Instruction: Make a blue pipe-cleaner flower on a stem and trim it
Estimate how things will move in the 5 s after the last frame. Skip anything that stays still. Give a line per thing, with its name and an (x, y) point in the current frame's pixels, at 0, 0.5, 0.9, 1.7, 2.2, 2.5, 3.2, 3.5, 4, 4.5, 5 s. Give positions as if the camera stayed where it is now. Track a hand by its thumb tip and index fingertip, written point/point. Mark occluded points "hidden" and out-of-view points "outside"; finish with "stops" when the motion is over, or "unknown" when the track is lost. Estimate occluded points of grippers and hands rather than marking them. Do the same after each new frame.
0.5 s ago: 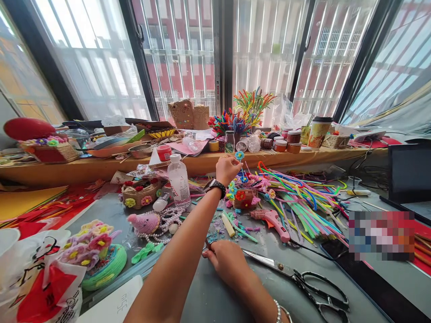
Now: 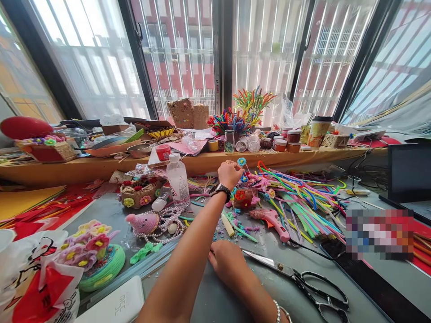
blue pipe-cleaner flower: (242, 162) (246, 169) (244, 169) (241, 173) (236, 177) (233, 180) stops
small silver scissors: hidden hidden hidden hidden hidden (213, 227) (213, 223) (207, 219) (191, 217) (195, 243) (197, 240)
left hand: (243, 169)/(241, 171) (244, 175)/(243, 176) (243, 176)/(240, 179) (242, 184)/(243, 183) (243, 183)/(242, 181) (215, 177)/(212, 171) (209, 238)/(217, 242) (203, 232)/(211, 236) (189, 228)/(196, 229) (196, 246)/(198, 244) (187, 247)/(191, 241)
right hand: (208, 251)/(209, 257) (209, 252)/(212, 256) (209, 252)/(210, 257) (210, 252)/(211, 258) (208, 253)/(210, 257) (211, 240)/(212, 249) (201, 249)/(200, 260) (203, 254)/(201, 237) (215, 234)/(209, 227) (230, 224)/(225, 215) (260, 238)/(256, 235)

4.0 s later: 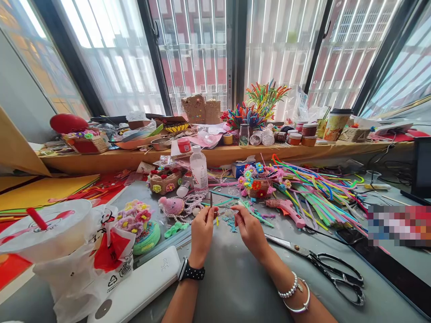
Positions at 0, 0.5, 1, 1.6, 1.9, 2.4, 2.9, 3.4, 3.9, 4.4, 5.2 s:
small silver scissors: (211, 202) (214, 225) (216, 223) (218, 223) (216, 222) (211, 229) stops
mint green pipe cleaner: hidden hidden hidden hidden (317, 205) (319, 208) (320, 206) (318, 205) (319, 205) (319, 207) (291, 204)
left hand: (215, 208)/(219, 210) (219, 224)/(221, 224) (211, 225)/(214, 221) (214, 221)/(216, 219) (214, 223)/(216, 220) (244, 225)/(249, 218) (354, 244)/(339, 221) (352, 250)/(335, 230) stops
right hand: (237, 214)/(231, 209) (251, 206)/(245, 198) (278, 219)/(274, 217) (328, 195)/(326, 193) (322, 205)/(317, 204) (331, 210)/(329, 210) (332, 208)/(331, 211) (328, 210)/(328, 210) (329, 209)/(328, 214) (325, 209)/(331, 217) unknown

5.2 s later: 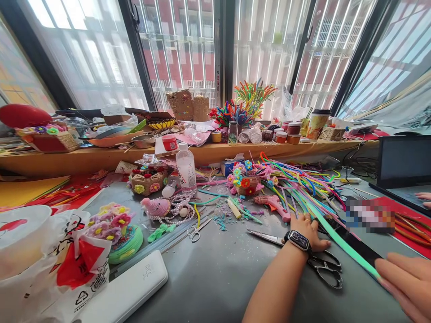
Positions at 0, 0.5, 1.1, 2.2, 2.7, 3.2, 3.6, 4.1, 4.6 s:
mint green pipe cleaner: (278, 200) (251, 198) (218, 196) (246, 190) (239, 191) (234, 191) (229, 194) (227, 195) (225, 196)
mint green pipe cleaner: hidden (251, 200) (211, 197) (239, 191) (234, 192) (231, 193) (227, 196) (226, 196) (224, 197)
left hand: (332, 242)/(318, 224) (316, 251)/(312, 203) (227, 191)/(235, 191) (198, 188)/(198, 187) (192, 188)/(192, 189) (188, 191)/(189, 189) (184, 194)/(185, 192) (181, 194)/(183, 192) (177, 194)/(179, 190)

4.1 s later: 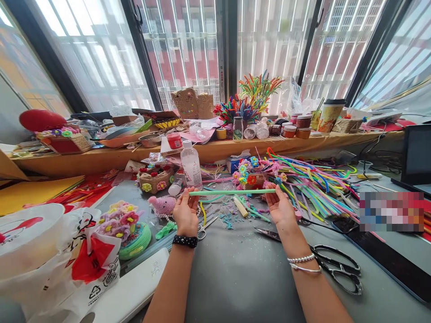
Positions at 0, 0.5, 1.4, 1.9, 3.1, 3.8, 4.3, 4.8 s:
mint green pipe cleaner: (233, 192) (231, 193) (228, 194) (226, 196) (210, 193) (244, 171) (233, 180) (222, 190)
mint green pipe cleaner: (232, 193) (229, 194) (226, 195) (224, 197) (206, 190) (205, 195) (210, 194) (186, 202)
left hand: (186, 192)/(188, 189) (183, 191)/(184, 188) (178, 192)/(182, 189) (200, 187)/(204, 184) (200, 184)/(211, 183) (199, 187)/(206, 191) (213, 189)/(215, 182) (195, 185)/(199, 188)
right hand: (276, 185)/(274, 184) (276, 185)/(275, 185) (275, 186)/(281, 181) (275, 186)/(293, 182) (257, 188)/(260, 184) (278, 183)/(281, 185) (271, 184)/(274, 185) (270, 185)/(272, 185)

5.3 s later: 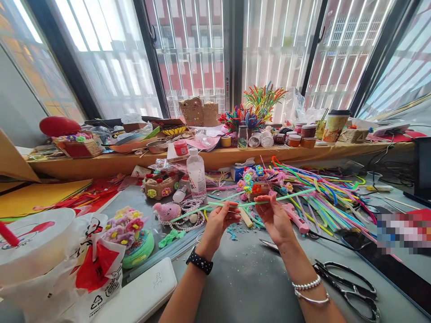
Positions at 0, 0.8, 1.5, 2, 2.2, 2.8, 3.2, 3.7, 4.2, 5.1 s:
mint green pipe cleaner: (263, 201) (241, 194) (234, 209) (237, 215) (237, 213) (239, 220) (237, 218) (236, 214) (236, 214) (241, 202)
left hand: (232, 202)/(238, 206) (222, 200)/(224, 198) (222, 201)/(220, 198) (228, 208)/(227, 203) (228, 210)/(228, 202) (230, 215)/(229, 218) (228, 211)/(227, 215) (228, 211)/(226, 210) (228, 212)/(227, 206) (220, 204)/(219, 206)
right hand: (271, 196)/(264, 199) (255, 203)/(247, 197) (243, 213)/(236, 221) (247, 212)/(243, 222) (249, 210)/(243, 220) (245, 217)/(243, 225) (244, 220)/(241, 235) (245, 216)/(243, 227) (245, 218)/(246, 229) (254, 209)/(252, 195)

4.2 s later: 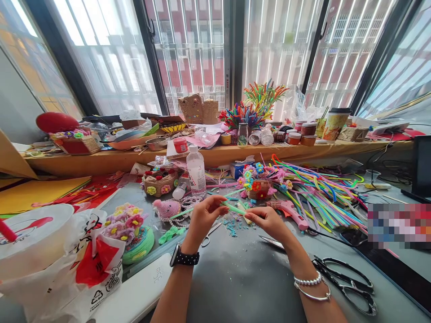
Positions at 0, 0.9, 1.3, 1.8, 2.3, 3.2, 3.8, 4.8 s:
mint green pipe cleaner: (236, 210) (241, 198) (241, 200) (237, 209) (234, 203) (232, 200) (242, 200) (252, 204)
left hand: (228, 208)/(227, 202) (220, 200)/(219, 202) (222, 202)/(221, 204) (229, 208)/(227, 211) (218, 199)/(218, 202) (212, 196)/(212, 198) (219, 207)/(222, 207) (230, 213)/(231, 217)
right hand: (245, 215)/(246, 225) (254, 205)/(252, 191) (247, 211)/(250, 188) (243, 211)/(240, 210) (247, 208)/(244, 208) (251, 205)/(248, 201) (260, 200)/(257, 193) (276, 193)/(275, 194)

